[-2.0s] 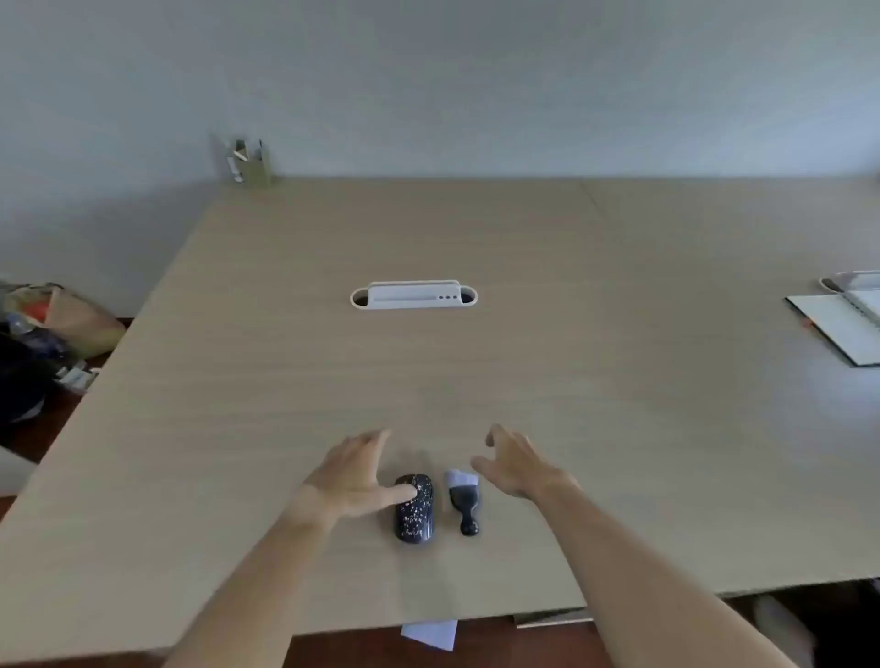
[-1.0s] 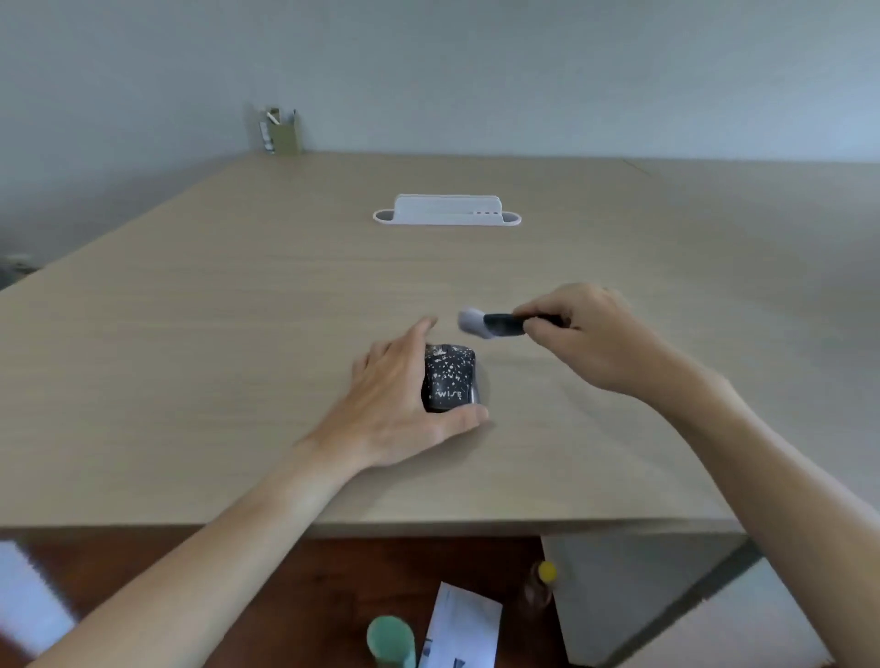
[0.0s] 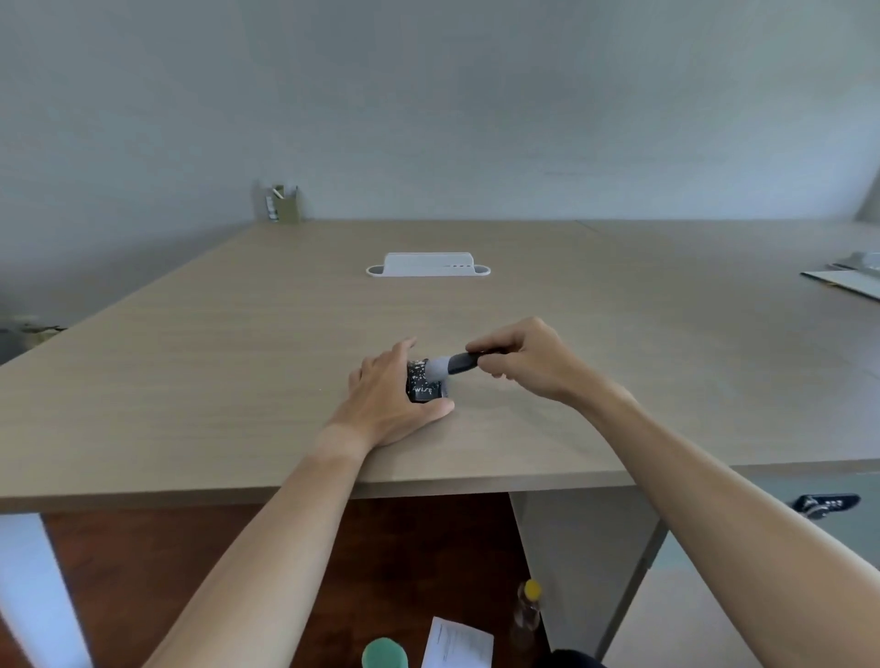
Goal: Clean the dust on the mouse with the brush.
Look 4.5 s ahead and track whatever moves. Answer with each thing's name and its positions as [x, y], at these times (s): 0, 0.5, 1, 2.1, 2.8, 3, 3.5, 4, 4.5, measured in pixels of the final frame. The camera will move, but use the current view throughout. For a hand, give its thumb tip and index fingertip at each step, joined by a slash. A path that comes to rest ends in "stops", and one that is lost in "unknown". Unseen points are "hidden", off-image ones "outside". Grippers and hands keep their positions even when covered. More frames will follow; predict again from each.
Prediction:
small black brush with white bristles: [462, 362] [471, 364] [471, 350] [460, 356] [473, 342] [477, 359] [480, 352] [480, 352] [460, 334]
left hand: [451, 398]/[414, 336] [451, 399]/[414, 339] [444, 398]/[418, 358] [437, 396]/[417, 365] [425, 396]/[419, 363] [420, 394]/[419, 362] [418, 382]/[425, 354] [409, 382]/[426, 350] [405, 383]/[425, 349]
right hand: [487, 362]/[468, 352] [496, 358]/[470, 353] [501, 343]/[475, 336] [488, 348]/[459, 343] [504, 334]/[475, 329] [505, 342]/[474, 343] [506, 335]/[474, 336] [508, 335]/[476, 336] [492, 330]/[460, 323]

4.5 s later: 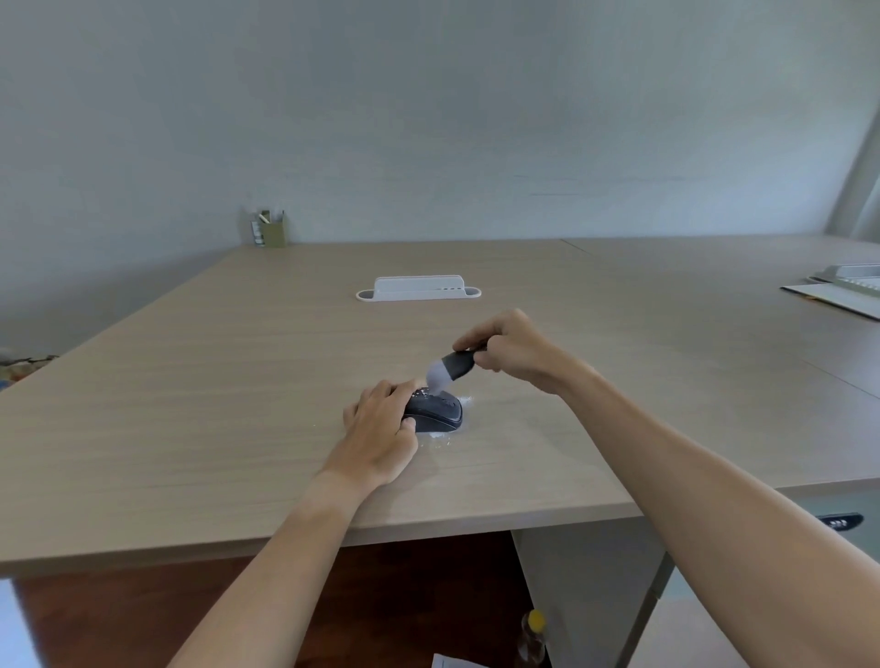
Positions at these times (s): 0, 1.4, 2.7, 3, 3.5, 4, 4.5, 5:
small black brush with white bristles: [458, 364] [460, 376] [468, 372] [443, 378] [462, 381] [468, 381] [450, 362] [437, 373]
left hand: [402, 415]/[422, 378] [439, 418]/[420, 388] [445, 422]/[405, 360] [452, 421]/[402, 360] [451, 423]/[401, 360] [445, 418]/[406, 396] [432, 422]/[409, 402] [427, 420]/[403, 373]
right hand: [490, 358]/[457, 352] [487, 361]/[456, 363] [490, 353]/[464, 356] [473, 361]/[444, 363] [489, 358]/[458, 362] [495, 363]/[467, 366] [479, 357]/[455, 353] [469, 357]/[441, 361]

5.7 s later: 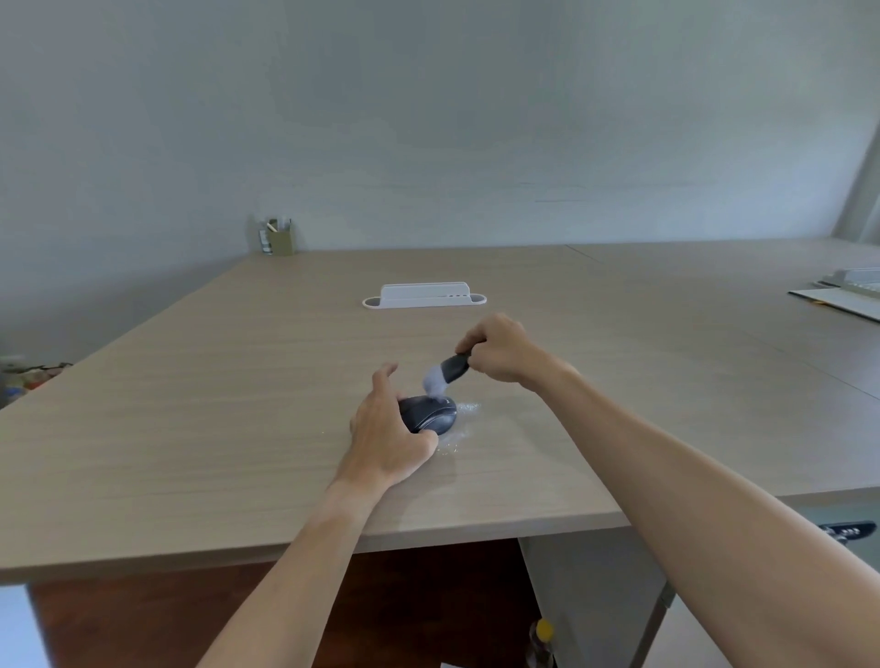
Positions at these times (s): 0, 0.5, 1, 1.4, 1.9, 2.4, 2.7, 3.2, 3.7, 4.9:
small black brush with white bristles: [455, 366] [445, 372] [426, 377] [439, 373] [453, 388] [468, 384] [455, 390] [469, 382] [444, 377] [423, 384]
left hand: [427, 434]/[399, 365] [418, 433]/[404, 370] [414, 432]/[400, 370] [416, 435]/[399, 368] [422, 416]/[426, 391] [412, 418]/[426, 391] [457, 419]/[432, 399] [441, 426]/[416, 378] [461, 422]/[403, 368] [452, 423]/[385, 363]
right hand: [486, 353]/[459, 355] [479, 362]/[451, 363] [460, 371]/[436, 371] [473, 363]/[450, 366] [484, 375]/[454, 377] [493, 367]/[463, 369] [486, 379]/[454, 378] [494, 361]/[465, 362] [477, 366]/[450, 368] [452, 366]/[427, 371]

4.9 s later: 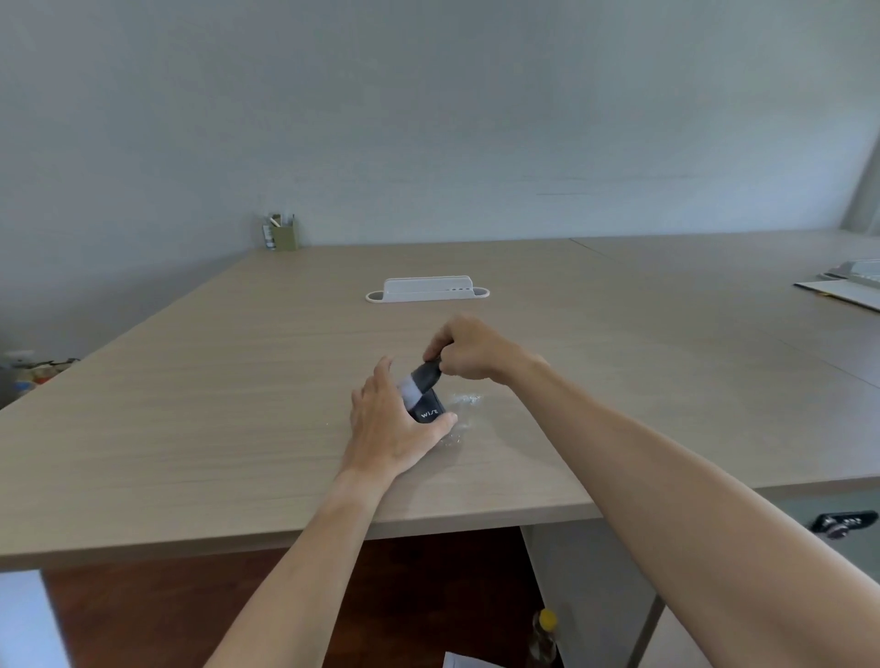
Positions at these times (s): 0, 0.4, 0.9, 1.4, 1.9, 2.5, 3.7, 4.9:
small black brush with white bristles: [426, 376] [433, 373] [450, 371] [452, 362] [440, 367] [462, 365] [443, 383] [460, 369]
left hand: [455, 414]/[389, 355] [447, 418]/[394, 356] [445, 411]/[390, 357] [439, 413]/[395, 358] [423, 415]/[396, 359] [413, 415]/[401, 363] [432, 418]/[419, 394] [436, 414]/[408, 370]
right hand: [455, 358]/[430, 363] [464, 355]/[441, 362] [472, 351]/[455, 359] [478, 349]/[463, 364] [472, 357]/[449, 359] [492, 354]/[468, 365] [482, 380]/[449, 370] [491, 365]/[470, 368]

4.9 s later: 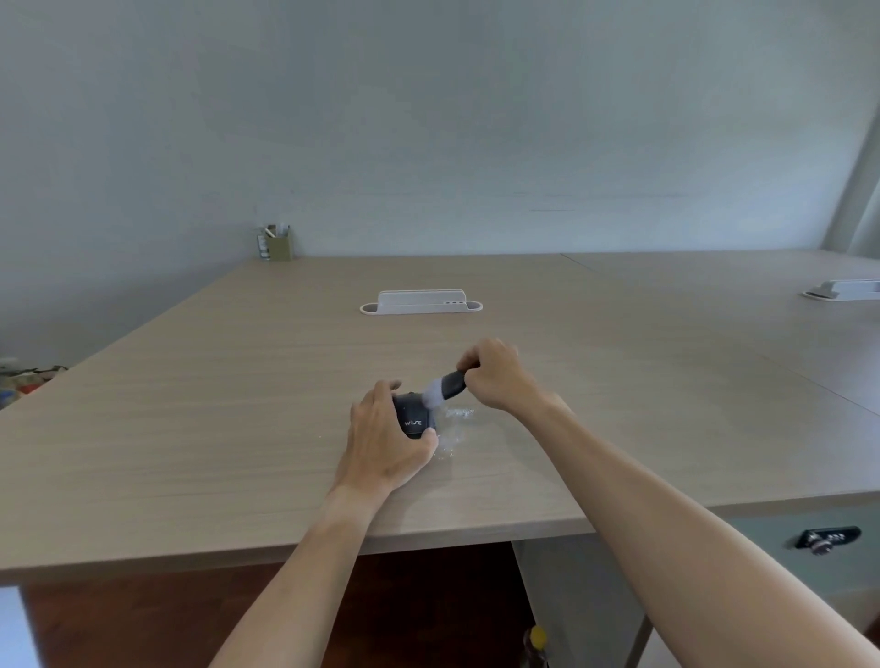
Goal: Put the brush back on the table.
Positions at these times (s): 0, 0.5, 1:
small black brush with white bristles: [454, 383] [495, 401] [488, 408]
left hand: [429, 428]/[402, 383] [430, 431]/[416, 400] [432, 428]/[416, 396]
right hand: [484, 380]/[464, 382] [521, 407]/[524, 420] [492, 418]/[492, 419]

